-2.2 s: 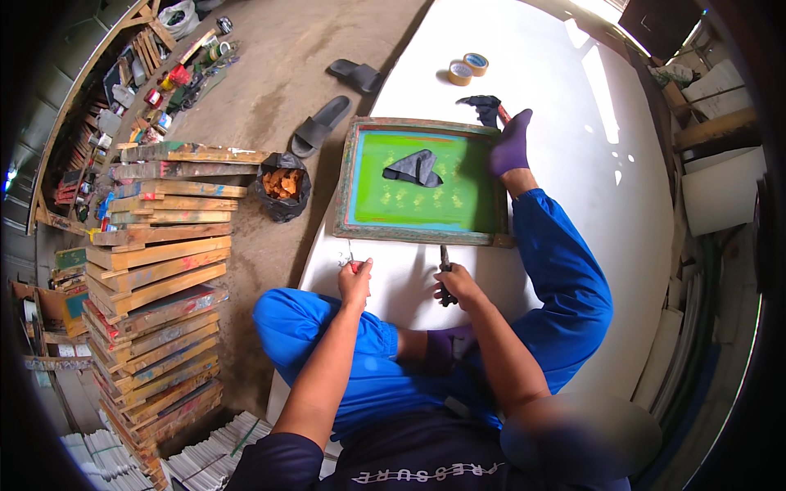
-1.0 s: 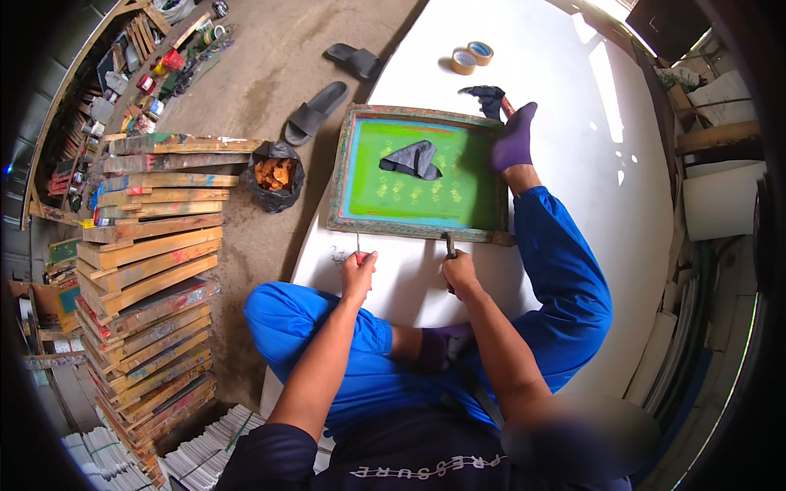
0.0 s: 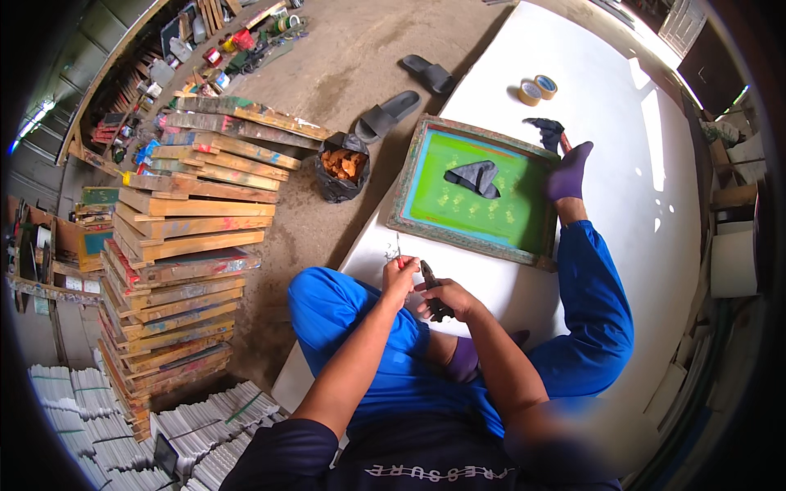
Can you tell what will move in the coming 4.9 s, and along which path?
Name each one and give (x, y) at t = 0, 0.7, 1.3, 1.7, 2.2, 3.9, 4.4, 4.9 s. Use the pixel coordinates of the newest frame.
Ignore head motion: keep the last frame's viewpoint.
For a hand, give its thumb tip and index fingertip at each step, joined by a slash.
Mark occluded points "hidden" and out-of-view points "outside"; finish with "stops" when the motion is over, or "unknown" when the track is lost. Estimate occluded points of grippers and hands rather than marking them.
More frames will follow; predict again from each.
black pliers: (432, 288) (500, 281) (509, 276) (514, 279) (507, 277) stops
right hand: (425, 295)/(419, 290) (490, 277)/(486, 281) (499, 273)/(500, 280) (503, 277)/(503, 282) (500, 281)/(497, 282) (492, 270)/(491, 276) (496, 270)/(497, 278) (497, 277)/(493, 282)

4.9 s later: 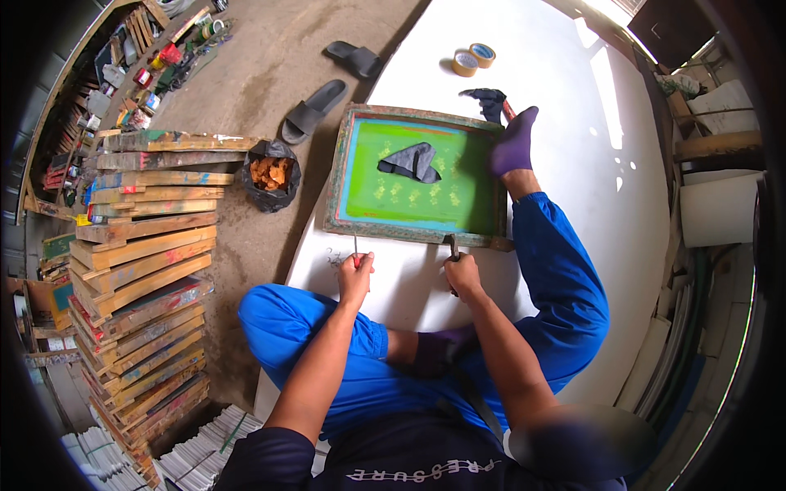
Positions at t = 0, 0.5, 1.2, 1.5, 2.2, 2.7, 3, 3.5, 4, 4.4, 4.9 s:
black pliers: (456, 260) (411, 279) (411, 282) (445, 270) (446, 263) (442, 264) (428, 279) (381, 288) (402, 284) (444, 269) (440, 267)
red-handled screwdriver: (356, 259) (363, 260) (327, 265) (351, 259) (353, 260) (350, 260) (350, 261) (349, 260) (323, 263) (349, 261) (357, 261)
left hand: (371, 253)/(371, 260) (377, 257)/(379, 258) (338, 250)/(342, 262) (365, 254)/(366, 265) (368, 254)/(369, 265) (365, 255)/(366, 265) (367, 258)/(369, 265) (363, 256)/(365, 267) (336, 251)/(338, 266) (363, 255)/(361, 269) (370, 256)/(368, 270)
right hand: (451, 263)/(449, 267) (405, 289)/(400, 284) (400, 274)/(400, 276) (434, 261)/(435, 270) (442, 266)/(438, 267) (435, 269)/(435, 264) (419, 288)/(419, 278) (378, 299)/(368, 293) (393, 288)/(387, 281) (437, 271)/(432, 264) (431, 265)/(429, 269)

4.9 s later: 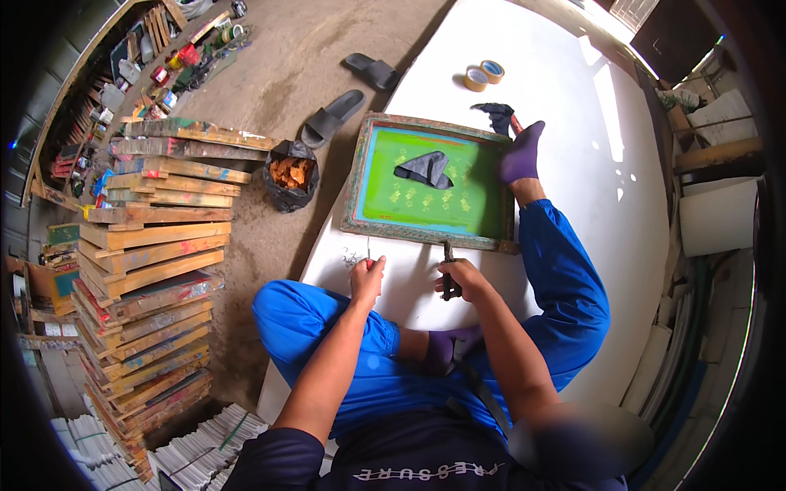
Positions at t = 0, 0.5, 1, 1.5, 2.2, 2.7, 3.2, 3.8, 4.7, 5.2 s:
black pliers: (450, 270) (450, 263) (447, 266) (426, 284) (401, 286) (452, 271) (458, 266) (457, 263) (397, 291) (397, 288)
red-handled screwdriver: (370, 261) (373, 260) (373, 262) (375, 263) (343, 264) (358, 260) (361, 259) (364, 259) (364, 264) (342, 265)
left hand: (383, 257)/(380, 271) (386, 257)/(382, 271) (386, 257)/(383, 271) (391, 260)/(391, 264) (355, 252)/(357, 262) (370, 253)/(370, 265) (375, 254)/(374, 265) (379, 253)/(377, 263) (378, 259)/(380, 265) (352, 254)/(354, 266)
right hand: (441, 267)/(439, 272) (442, 267)/(440, 274) (444, 270)/(440, 273) (420, 295)/(418, 288) (391, 285)/(390, 290) (442, 267)/(442, 275) (448, 267)/(449, 273) (454, 269)/(451, 273) (394, 299)/(392, 299) (388, 288)/(387, 289)

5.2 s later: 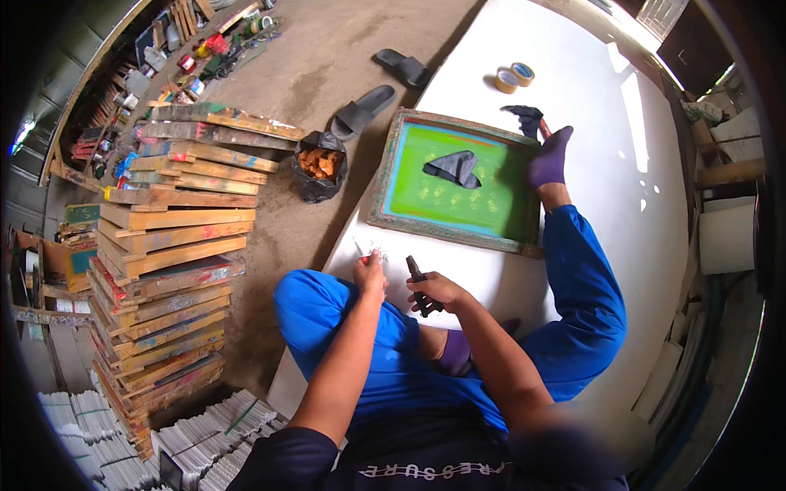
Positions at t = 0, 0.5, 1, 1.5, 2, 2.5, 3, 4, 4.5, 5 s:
black pliers: (419, 285) (469, 269) (466, 266) (467, 267) (430, 282) (414, 282) (469, 271) (473, 261) (471, 264) (413, 280)
red-handled screwdriver: (365, 259) (385, 257) (389, 256) (390, 255) (391, 256) (368, 253) (392, 256) (398, 256) (397, 255) (382, 255)
left hand: (376, 248)/(377, 261) (398, 251)/(396, 264) (404, 252)/(401, 265) (404, 251)/(402, 264) (409, 254)/(409, 256) (380, 247)/(381, 254) (404, 252)/(402, 264) (412, 254)/(406, 266) (411, 255)/(406, 266) (396, 251)/(397, 256)
right hand: (410, 284)/(409, 286) (458, 265)/(460, 274) (459, 268)/(457, 269) (461, 274)/(460, 270) (425, 294)/(424, 288) (405, 282)/(400, 282) (459, 267)/(458, 275) (468, 267)/(466, 271) (462, 272)/(463, 269) (406, 290)/(405, 287)

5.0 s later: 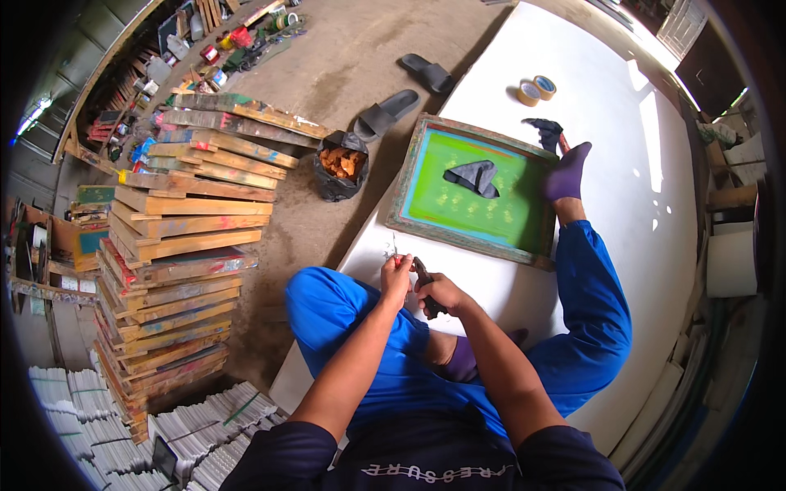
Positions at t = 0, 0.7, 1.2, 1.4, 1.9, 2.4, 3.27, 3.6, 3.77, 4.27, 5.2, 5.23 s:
black pliers: (426, 285) (460, 283) (491, 274) (492, 273) (490, 273) (452, 288) (448, 289) (476, 279) (479, 276) (479, 274) (476, 282) (474, 284)
red-handled screwdriver: (397, 258) (388, 258) (399, 258) (402, 257) (405, 256) (416, 262) (379, 260) (397, 258) (400, 259) (403, 257) (404, 262) (404, 263)
left hand: (411, 254)/(412, 260) (400, 249)/(399, 265) (410, 252)/(408, 266) (413, 251)/(410, 265) (416, 251)/(412, 265) (430, 260)/(430, 263) (394, 252)/(393, 262) (410, 252)/(407, 266) (413, 254)/(410, 268) (417, 253)/(413, 267) (419, 259)/(417, 270) (421, 259)/(419, 270)
right hand: (419, 294)/(418, 291) (452, 283)/(449, 281) (482, 271)/(481, 278) (482, 272)/(483, 277) (485, 278)/(484, 280) (444, 298)/(443, 292) (439, 294)/(434, 284) (467, 277)/(464, 274) (471, 272)/(468, 276) (470, 269)/(470, 274) (467, 288)/(467, 282) (465, 291)/(464, 285)

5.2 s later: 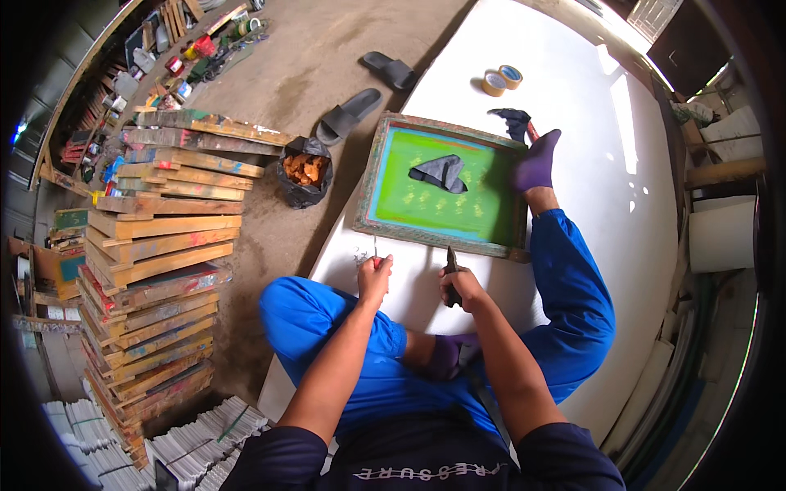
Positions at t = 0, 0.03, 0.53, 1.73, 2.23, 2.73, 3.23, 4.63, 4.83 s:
black pliers: (451, 275) (448, 278) (401, 284) (445, 268) (451, 262) (411, 274) (402, 279) (450, 261) (451, 265)
red-handled screwdriver: (376, 260) (376, 261) (369, 256) (364, 257) (366, 257) (369, 255) (342, 253) (392, 262) (392, 262)
left hand: (391, 256)/(390, 267) (392, 256)/(391, 267) (385, 251)/(382, 260) (377, 248)/(373, 261) (380, 248)/(377, 261) (387, 255)/(389, 258) (360, 249)/(358, 258) (405, 265)/(398, 272) (406, 263)/(400, 272)
right hand: (442, 281)/(441, 276) (440, 285)/(439, 279) (392, 292)/(388, 289) (436, 266)/(434, 270) (449, 271)/(452, 269) (414, 285)/(411, 276) (393, 287)/(392, 277) (447, 267)/(446, 271) (446, 270)/(443, 270)

